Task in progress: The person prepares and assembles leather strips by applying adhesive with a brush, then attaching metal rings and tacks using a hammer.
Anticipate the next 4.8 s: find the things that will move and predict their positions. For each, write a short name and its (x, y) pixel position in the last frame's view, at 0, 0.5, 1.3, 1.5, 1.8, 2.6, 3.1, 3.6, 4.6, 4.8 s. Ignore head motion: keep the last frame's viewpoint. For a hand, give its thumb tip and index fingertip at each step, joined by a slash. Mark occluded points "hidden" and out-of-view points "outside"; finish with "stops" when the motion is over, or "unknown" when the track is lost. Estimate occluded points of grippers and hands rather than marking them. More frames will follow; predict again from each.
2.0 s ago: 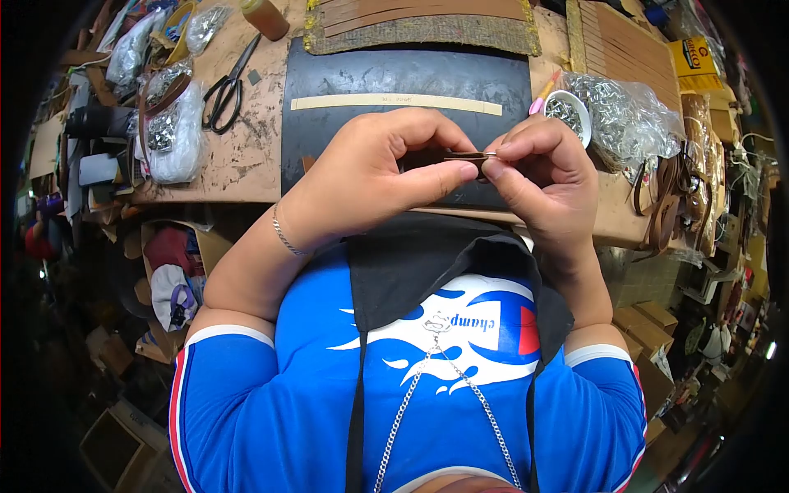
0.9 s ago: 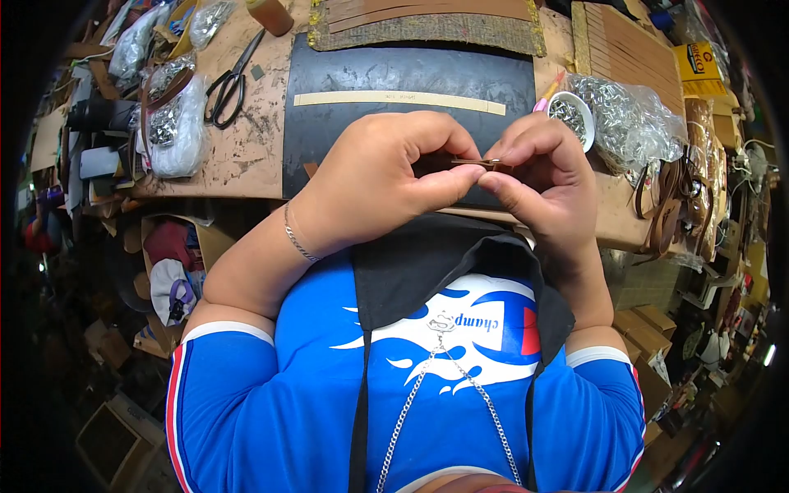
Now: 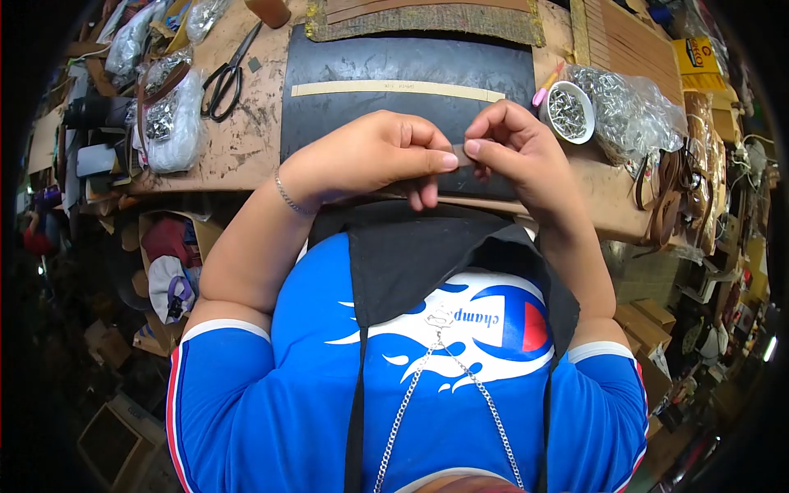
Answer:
brown leather strap with metal ring: (454, 157) (397, 138) (359, 133) (388, 131) (393, 114) (387, 100) stops
left hand: (453, 149)/(450, 172) (382, 136)/(373, 124) (436, 150)/(440, 135) (383, 190)/(388, 156) (392, 165)/(393, 126) (469, 115)/(473, 99) stops
right hand: (467, 147)/(469, 137) (475, 142)/(477, 137) (492, 153)/(498, 137) (486, 159)/(485, 146) (491, 140)/(487, 123) (491, 120)/(498, 98) stops

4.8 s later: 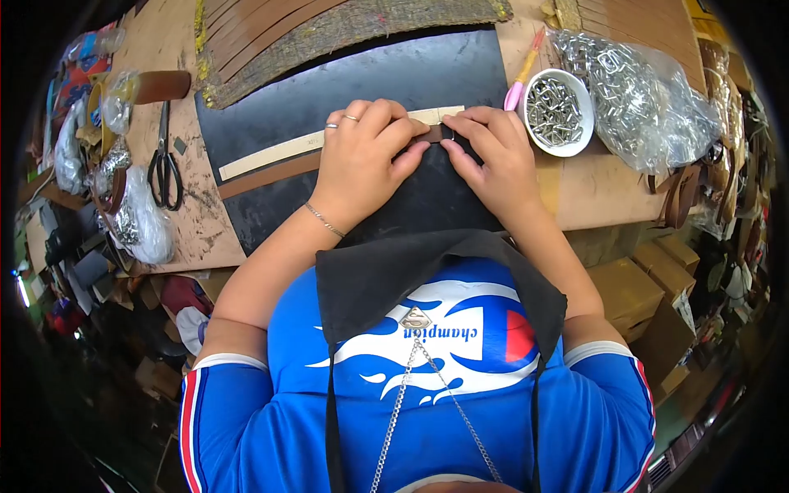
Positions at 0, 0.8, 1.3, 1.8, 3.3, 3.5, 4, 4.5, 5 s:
left hand: (418, 148)/(418, 132) (418, 145)/(419, 131) (411, 149)/(416, 131) (247, 190)/(228, 166) (408, 173)/(417, 149) (401, 165)/(411, 148) (242, 159)/(232, 146) (307, 178)/(262, 142) unknown
right hand: (451, 144)/(453, 120) (451, 145)/(451, 122) (452, 151)/(435, 134) (441, 145)/(434, 133) (448, 144)/(433, 133) (440, 144)/(426, 130) (459, 150)/(429, 120) outside outside

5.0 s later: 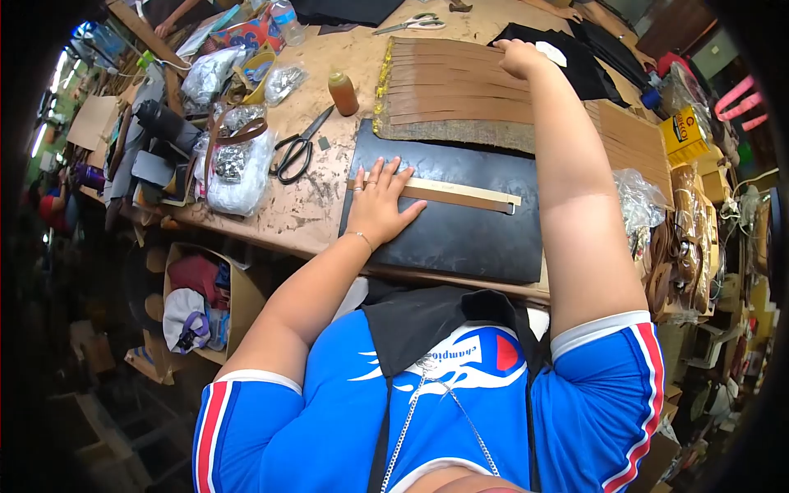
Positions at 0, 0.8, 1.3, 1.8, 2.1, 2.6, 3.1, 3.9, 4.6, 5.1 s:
right hand: (510, 58)/(496, 44) (505, 84)/(499, 63) (479, 39)/(466, 19) (476, 47)/(471, 31) (486, 45)/(471, 25) (485, 50)/(470, 26) (499, 59)/(485, 32) (515, 188)/(500, 180) (485, 60)/(487, 48) (479, 59)/(480, 51)

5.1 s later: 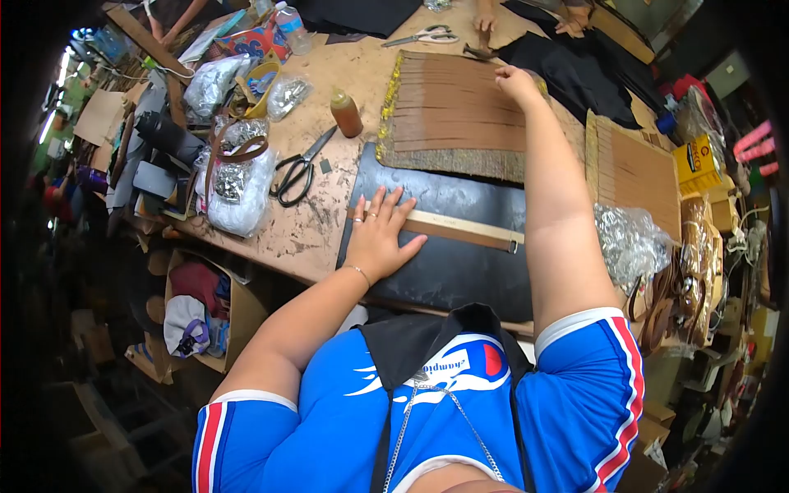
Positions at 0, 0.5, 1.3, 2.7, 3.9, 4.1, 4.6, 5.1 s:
brown leather strap with metal ring: (434, 230) (434, 227) (436, 231) (425, 256) (458, 279) (388, 316) (463, 298) (429, 248)
hammer with wooden handle: (483, 44) (471, 28) (476, 31) (518, 298) (519, 281) (510, 282) stops
left hand: (420, 238)/(411, 200) (420, 241)/(411, 200) (419, 243)/(413, 199) (447, 290)/(451, 263) (457, 259)/(457, 271) (473, 283)/(469, 290) (457, 297)/(452, 300) (372, 222)/(363, 212)
right hand: (491, 80)/(493, 71) (478, 65)/(476, 54) (481, 76)/(480, 56) (512, 301)/(527, 270) (522, 289)/(524, 268) (488, 281)/(490, 249) (504, 267)/(500, 254) (515, 248)/(520, 235)

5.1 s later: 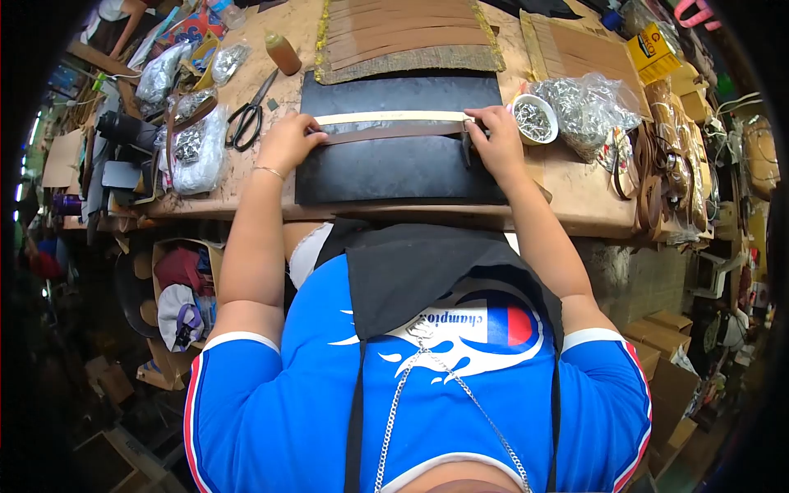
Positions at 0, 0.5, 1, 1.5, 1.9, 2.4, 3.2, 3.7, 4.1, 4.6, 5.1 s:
brown leather strap with metal ring: (376, 133) (388, 138) (189, 121) (251, 143) (265, 143) (265, 143) (265, 143) (265, 143) (252, 123) (248, 137) (248, 137)
hammer with wooden handle: (470, 148) (522, 165) (592, 193) (603, 181) (595, 188) stops
black-handled scissors: (253, 108) (253, 108) (253, 108) (253, 108) (255, 100) (249, 89) (228, 89) (409, 76) (509, 47) (514, 44) (434, 96)
small dark grey square piece: (272, 104) (272, 104) (272, 104) (272, 104) (272, 104) (272, 104) (272, 104) (272, 104) (272, 104) (278, 103) (416, 150)
left hand: (322, 135)/(312, 130) (377, 141)/(375, 129) (193, 62)/(197, 57) (257, 152)/(242, 146) (254, 111)/(243, 108) (252, 97)/(246, 93) (236, 89)/(221, 79) (372, 107)/(362, 71) (253, 139)/(249, 129) (282, 105)/(275, 98) (409, 145)/(411, 127)
right hand: (469, 124)/(470, 110) (523, 183)/(528, 160) (587, 208)/(599, 196) (595, 193)/(610, 176) (510, 170)/(503, 150) (480, 166)/(470, 152) (482, 165)/(472, 152) (406, 116)/(415, 84) (524, 55)/(527, 56) (520, 61)/(531, 57) (466, 108)/(456, 89)

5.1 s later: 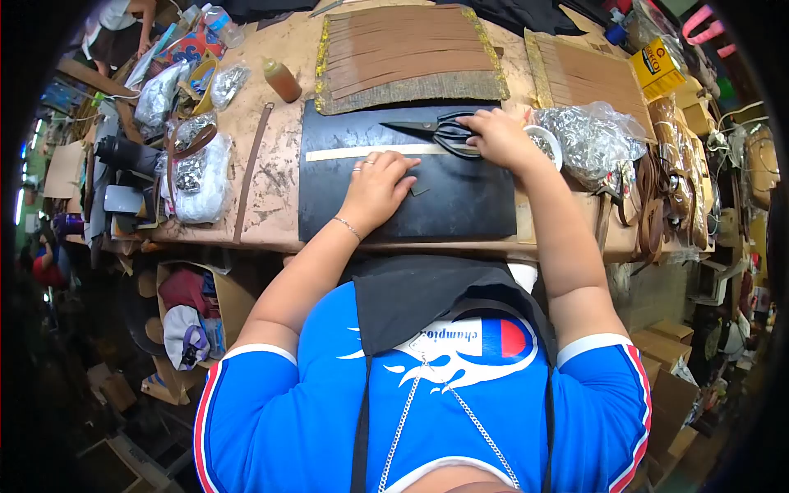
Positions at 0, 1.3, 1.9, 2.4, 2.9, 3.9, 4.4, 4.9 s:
brown leather strap with metal ring: (250, 166) (250, 166) (250, 166) (250, 166) (263, 119) (352, 193) (386, 212) (393, 167)
black-handled scissors: (438, 129) (447, 113) stops
plain brown leather strip: hidden (388, 85) (430, 168) (384, 213) (365, 210) (378, 212) stops
left hand: (412, 183)/(414, 163) (398, 182)/(389, 155) (402, 203)/(411, 197) (335, 232)/(325, 238) (279, 135)/(273, 136) (378, 193)/(371, 159) (376, 218)/(370, 224) (332, 166)/(330, 162)
right hand: (470, 142)/(459, 121) (443, 87)/(442, 75) (472, 145)/(492, 106) (438, 224)/(438, 204) (453, 210)/(433, 201) (394, 186)/(383, 137) (456, 159)/(453, 146) (483, 162)/(485, 155)

